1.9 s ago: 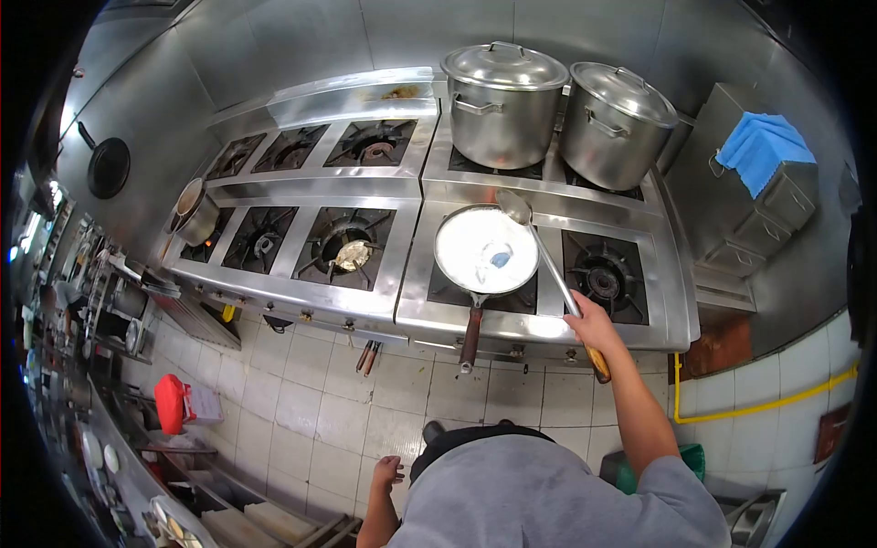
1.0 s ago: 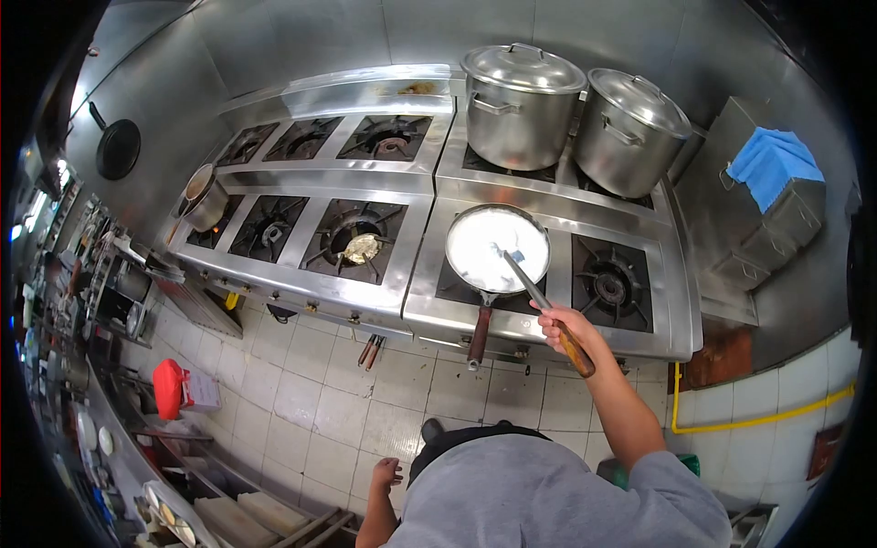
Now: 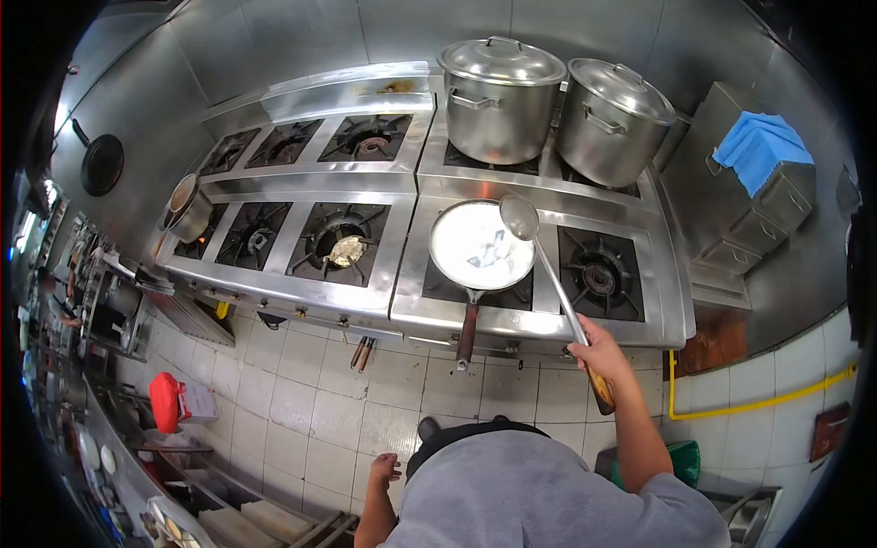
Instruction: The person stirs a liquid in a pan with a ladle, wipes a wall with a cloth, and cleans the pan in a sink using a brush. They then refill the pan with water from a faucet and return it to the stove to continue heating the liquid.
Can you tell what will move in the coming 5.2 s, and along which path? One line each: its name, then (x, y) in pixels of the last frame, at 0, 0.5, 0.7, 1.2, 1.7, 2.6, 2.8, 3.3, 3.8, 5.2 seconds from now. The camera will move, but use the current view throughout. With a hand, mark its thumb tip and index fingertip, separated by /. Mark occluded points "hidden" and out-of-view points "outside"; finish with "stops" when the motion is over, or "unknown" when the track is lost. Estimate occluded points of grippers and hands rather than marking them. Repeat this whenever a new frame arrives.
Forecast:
long metal ladle with wooden handle: (559, 290) (555, 307) (549, 316) (532, 307) (524, 302) (540, 300) (549, 295) (549, 292) (546, 298) (535, 308)
right hand: (570, 346)/(571, 313) (565, 357)/(563, 328) (559, 360)/(556, 331) (544, 349)/(545, 318) (536, 341)/(538, 309) (563, 348)/(563, 310) (560, 344)/(567, 308) (556, 341)/(562, 309) (551, 343)/(555, 314) (540, 346)/(543, 321)

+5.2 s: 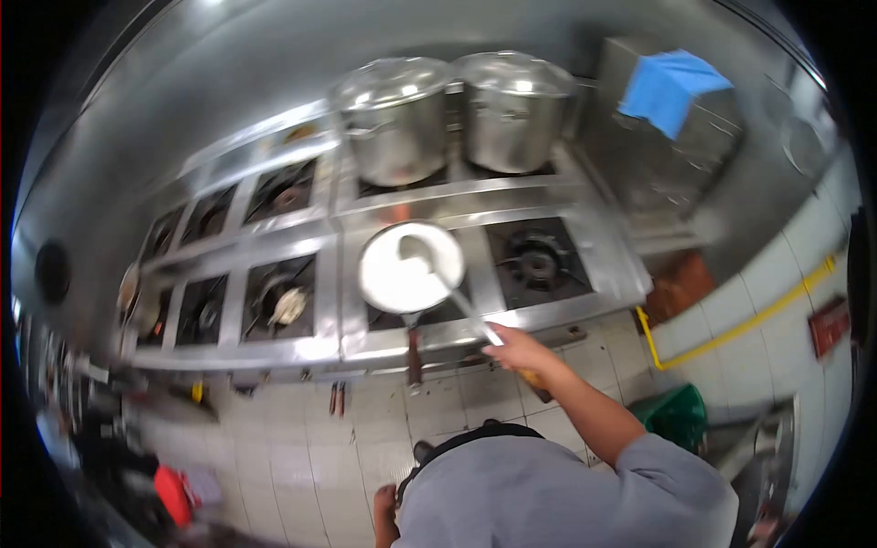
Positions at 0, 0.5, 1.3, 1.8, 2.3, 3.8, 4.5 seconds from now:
long metal ladle with wooden handle: (470, 314) (468, 320) (443, 336) (440, 344) (456, 346) (678, 437) (729, 357)
left hand: (398, 484)/(395, 481) (391, 447)/(391, 447) (356, 458)/(358, 458) (368, 464)/(370, 465) (358, 459)/(360, 460) (452, 435)/(448, 440) (494, 439)/(491, 442)
right hand: (485, 349)/(483, 324) (474, 346)/(474, 344) (445, 356)/(448, 356) (451, 369)/(445, 360) (467, 372)/(459, 360) (672, 449)/(669, 447) (720, 368)/(720, 376)

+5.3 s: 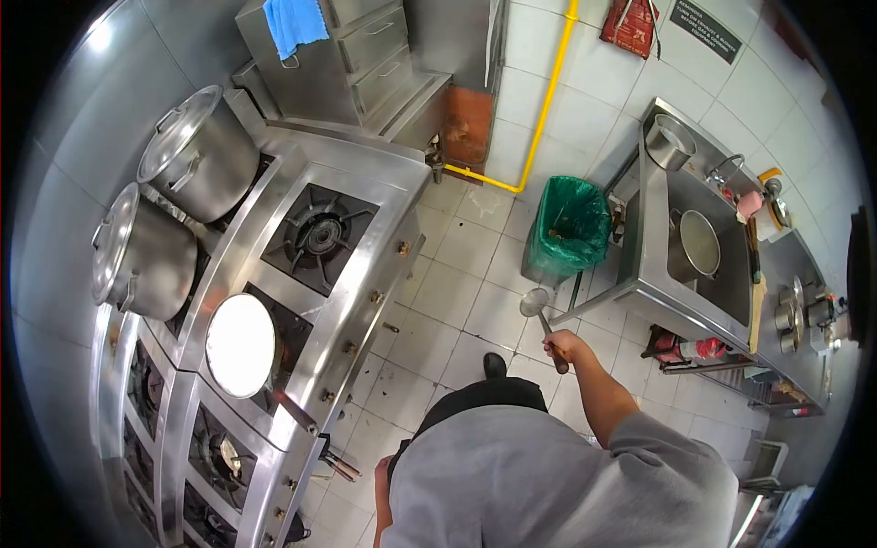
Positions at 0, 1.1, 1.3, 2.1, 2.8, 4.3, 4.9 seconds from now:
long metal ladle with wooden handle: (547, 327) (294, 365) (294, 374) (291, 382) (490, 327) (537, 195) (524, 302)
left hand: (392, 449)/(395, 446) (390, 494)/(391, 492) (398, 495)/(401, 495) (391, 486)/(394, 485) (383, 462)/(382, 459) (431, 370)/(433, 369) (411, 402)/(414, 401)
right hand: (542, 337)/(545, 340) (321, 384)/(308, 362) (311, 390)/(310, 380) (312, 391)/(315, 391) (523, 366)/(506, 352) (546, 211)/(549, 216) (527, 318)/(526, 321)

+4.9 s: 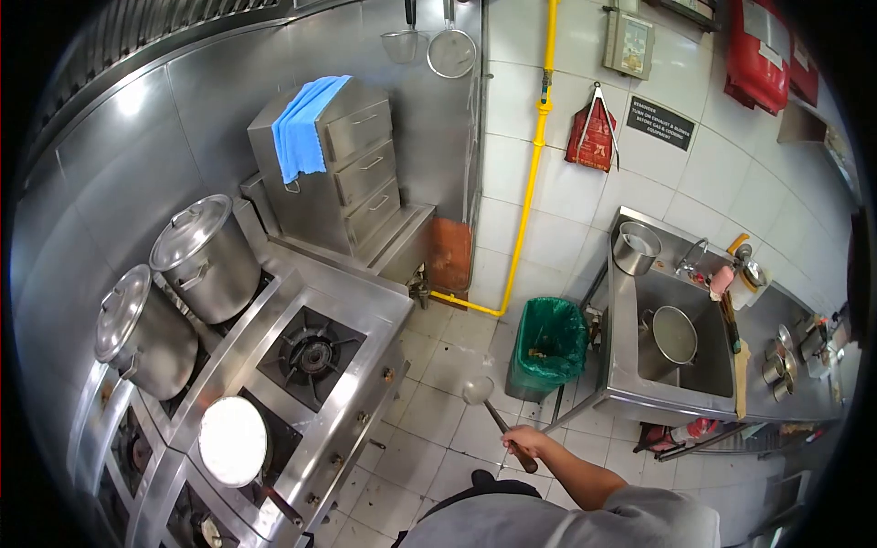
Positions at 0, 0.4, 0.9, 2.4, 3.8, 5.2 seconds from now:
long metal ladle with wooden handle: (499, 421) (432, 444) (312, 471) (336, 478) (525, 178) (435, 436)
left hand: (394, 509)/(397, 509) outside outside outside (409, 518)/(414, 519) outside
right hand: (502, 435)/(502, 437) (455, 468)/(444, 458) (345, 497)/(334, 478) (358, 489)/(360, 490) (522, 179)/(522, 186) (475, 470)/(473, 463)

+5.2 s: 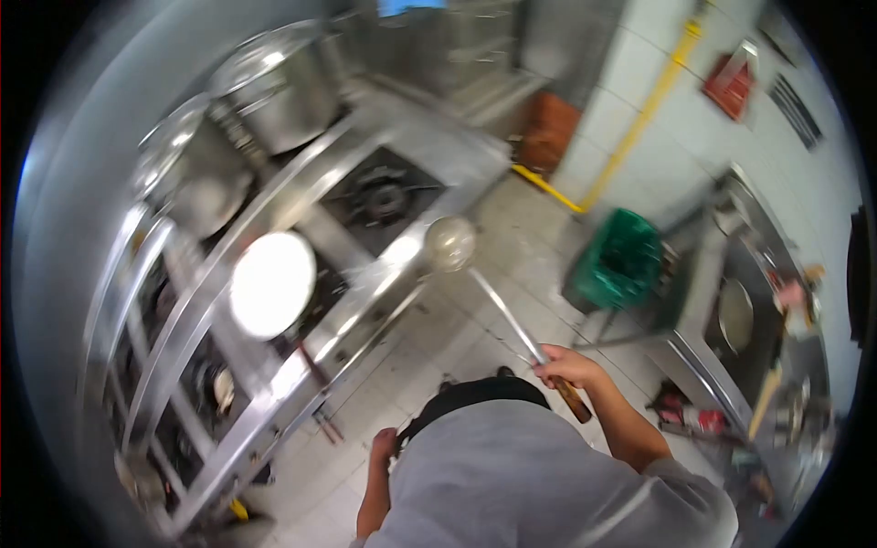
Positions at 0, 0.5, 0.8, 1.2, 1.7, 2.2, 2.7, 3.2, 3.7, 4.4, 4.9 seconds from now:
long metal ladle with wooden handle: (510, 319) (336, 295) (305, 297) (319, 295) (319, 295) (319, 295) (319, 295) hidden hidden hidden hidden
round metal mesh strainer: outside outside outside outside outside outside outside outside outside outside (712, 242)
left hand: (397, 428)/(396, 427) (366, 424)/(370, 422) (342, 381)/(345, 377) (347, 355)/(342, 356) (352, 355)/(341, 353) (476, 346)/(474, 345) (527, 218)/(529, 226) (514, 131)/(518, 134) (497, 101)/(500, 108) (523, 112)/(527, 117) (562, 147)/(564, 152)
right hand: (537, 370)/(536, 361) (374, 327)/(364, 302) (347, 319)/(330, 293) (397, 315)/(400, 286) (565, 358)/(571, 353) (600, 289)/(599, 287) (627, 144)/(629, 142) outside outside outside (766, 212)/(761, 218)

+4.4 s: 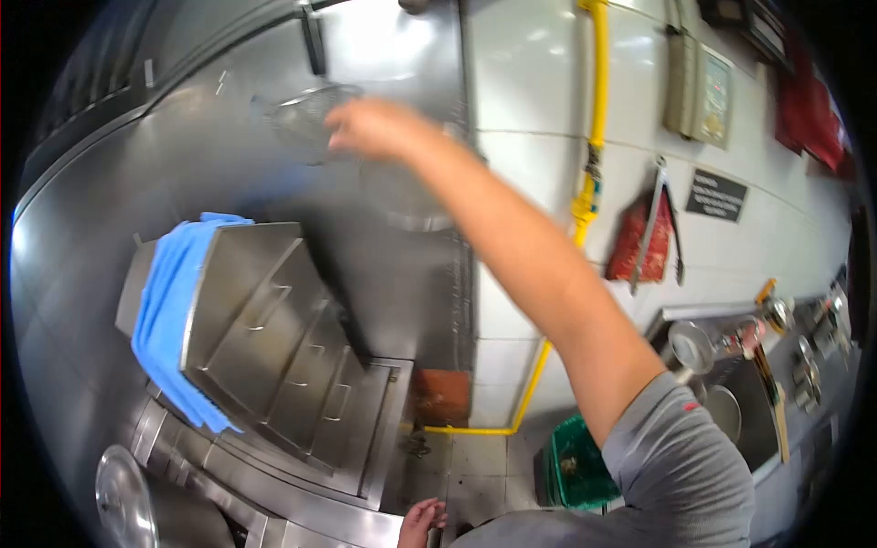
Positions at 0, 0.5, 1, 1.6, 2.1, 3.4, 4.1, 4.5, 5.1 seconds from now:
round metal mesh strainer: (408, 185) (687, 444) (715, 423) (758, 370) (730, 372) (380, 130) (495, 146) stops
left hand: (432, 507)/(436, 499) (493, 498)/(495, 495) (577, 490)/(574, 488) (579, 492)/(576, 490) (613, 461)/(609, 450) (384, 536)/(383, 527) (522, 487)/(523, 482) (617, 483)/(614, 482) (668, 474)/(665, 462)
right hand: (335, 145)/(334, 123) (740, 387)/(735, 393) (728, 423)/(725, 425) (747, 395)/(750, 383) (772, 355)/(766, 351) (360, 39)/(364, 47) (675, 438)/(671, 439) (775, 449)/(783, 446) (823, 399)/(819, 392)

